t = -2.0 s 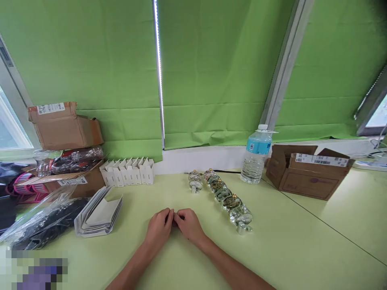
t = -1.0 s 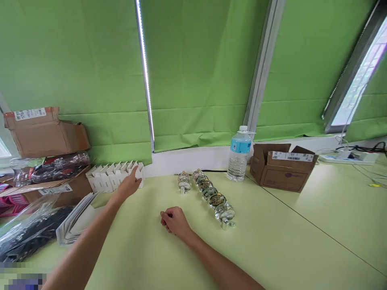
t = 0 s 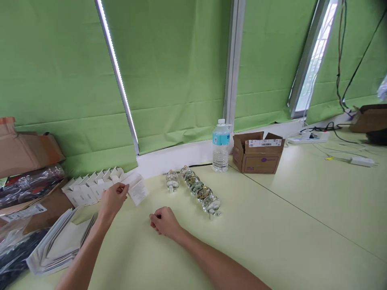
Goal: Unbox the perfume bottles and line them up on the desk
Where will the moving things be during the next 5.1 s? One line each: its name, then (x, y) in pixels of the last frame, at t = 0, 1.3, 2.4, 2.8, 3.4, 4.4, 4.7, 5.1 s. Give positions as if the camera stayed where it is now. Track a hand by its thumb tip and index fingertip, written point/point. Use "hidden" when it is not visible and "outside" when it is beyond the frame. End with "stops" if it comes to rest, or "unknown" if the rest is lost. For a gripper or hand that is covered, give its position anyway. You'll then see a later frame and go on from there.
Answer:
small white perfume box: (137, 188) (148, 205) (153, 202) stops
white cardboard insert: (70, 238) (70, 238) (70, 238) (70, 238) (71, 237) (90, 235) (100, 245) (98, 256)
left hand: (130, 186)/(128, 190) (135, 200)/(130, 198) (74, 214)/(71, 215) (73, 224)/(69, 224) (67, 227)/(70, 225) (78, 214)/(79, 218) (85, 227)/(88, 231) (98, 228)/(99, 231)
right hand: (152, 216)/(153, 228) (156, 208)/(157, 199) (136, 264)/(140, 263) (139, 256)/(146, 259) (141, 252)/(147, 258) (141, 250)/(146, 255) stops

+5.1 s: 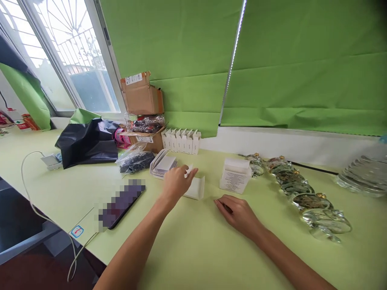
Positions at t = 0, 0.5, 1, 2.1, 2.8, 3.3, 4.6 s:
white cardboard insert: (193, 187) (198, 185) (211, 192) (220, 185) (225, 180) (229, 179) (258, 145)
black smartphone: (122, 206) (122, 206) (122, 206) (122, 206) (122, 206) hidden (148, 195)
left hand: (192, 169)/(188, 172) (195, 178)/(190, 187) (206, 193)/(200, 188) (214, 184)/(212, 178) (185, 181)/(180, 171) unknown
right hand: (218, 204)/(220, 210) (221, 195)/(220, 205) (227, 189)/(224, 206) (227, 191)/(220, 190) (234, 188)/(226, 186) (237, 186)/(229, 184) (264, 158)/(261, 154)

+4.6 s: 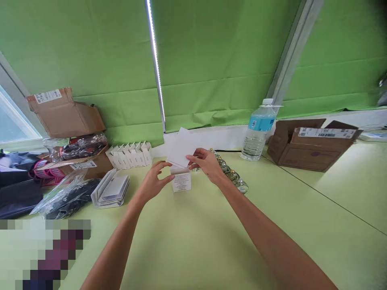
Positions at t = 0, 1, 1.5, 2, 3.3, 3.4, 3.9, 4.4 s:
white cardboard insert: (180, 148) (182, 158) (184, 161) (183, 157) (184, 165) (184, 166) hidden hidden
left hand: (174, 175)/(173, 166) (178, 174)/(176, 169) (178, 173)/(175, 166) (176, 168)/(177, 165) (177, 166)/(181, 168) (176, 167)/(181, 169) (182, 176)/(173, 160) (177, 183)/(177, 177)
right hand: (188, 157)/(189, 153) (189, 164)/(187, 159) (191, 166)/(189, 161) (189, 166)/(189, 162) (191, 164)/(190, 166) (193, 169)/(193, 173) (193, 166)/(193, 170) (203, 161)/(203, 166)

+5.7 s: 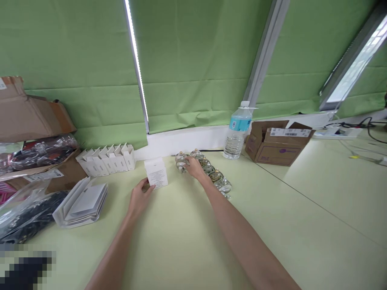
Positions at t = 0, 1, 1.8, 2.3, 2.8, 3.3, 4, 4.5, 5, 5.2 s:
glass perfume bottle: (181, 165) (170, 182) stops
left hand: (155, 185)/(153, 179) (156, 184)/(153, 185) (167, 188)/(165, 181) stops
right hand: (185, 165)/(184, 160) (175, 185)/(171, 178) (187, 173)/(184, 172) (174, 169)/(173, 168) (169, 176)/(168, 179) (171, 176)/(175, 183) (169, 177)/(176, 182) (179, 159)/(179, 164) (181, 171)/(177, 168) (175, 164)/(172, 160)

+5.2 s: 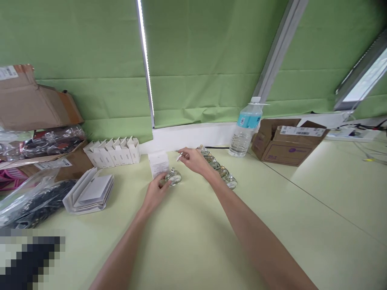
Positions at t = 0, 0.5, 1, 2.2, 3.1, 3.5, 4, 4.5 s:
small white perfume box: (158, 164) (158, 164) (158, 164) (160, 167) (172, 175) stops
glass perfume bottle: (173, 177) (173, 178) (172, 178) (178, 178) (171, 160) (168, 161) hidden hidden
left hand: (171, 181)/(171, 175) (171, 182)/(171, 177) (170, 182)/(171, 177) (158, 167)/(157, 161) (167, 171)/(163, 166) (167, 171)/(165, 165) (168, 171)/(166, 165) (167, 173)/(168, 166)
right hand: (181, 159)/(178, 154) (172, 169)/(176, 173) (181, 177)/(172, 167) (179, 177)/(182, 175) (173, 164)/(175, 163) (173, 164)/(172, 168) (166, 161)/(172, 171) (161, 164)/(168, 170)

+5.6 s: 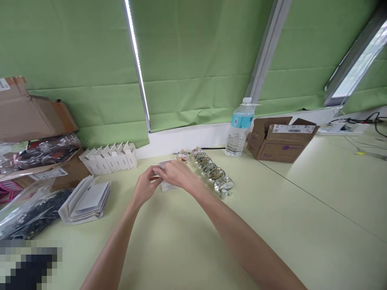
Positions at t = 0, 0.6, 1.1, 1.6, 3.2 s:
right hand: (154, 169)/(162, 174) (166, 156)/(175, 172) unknown

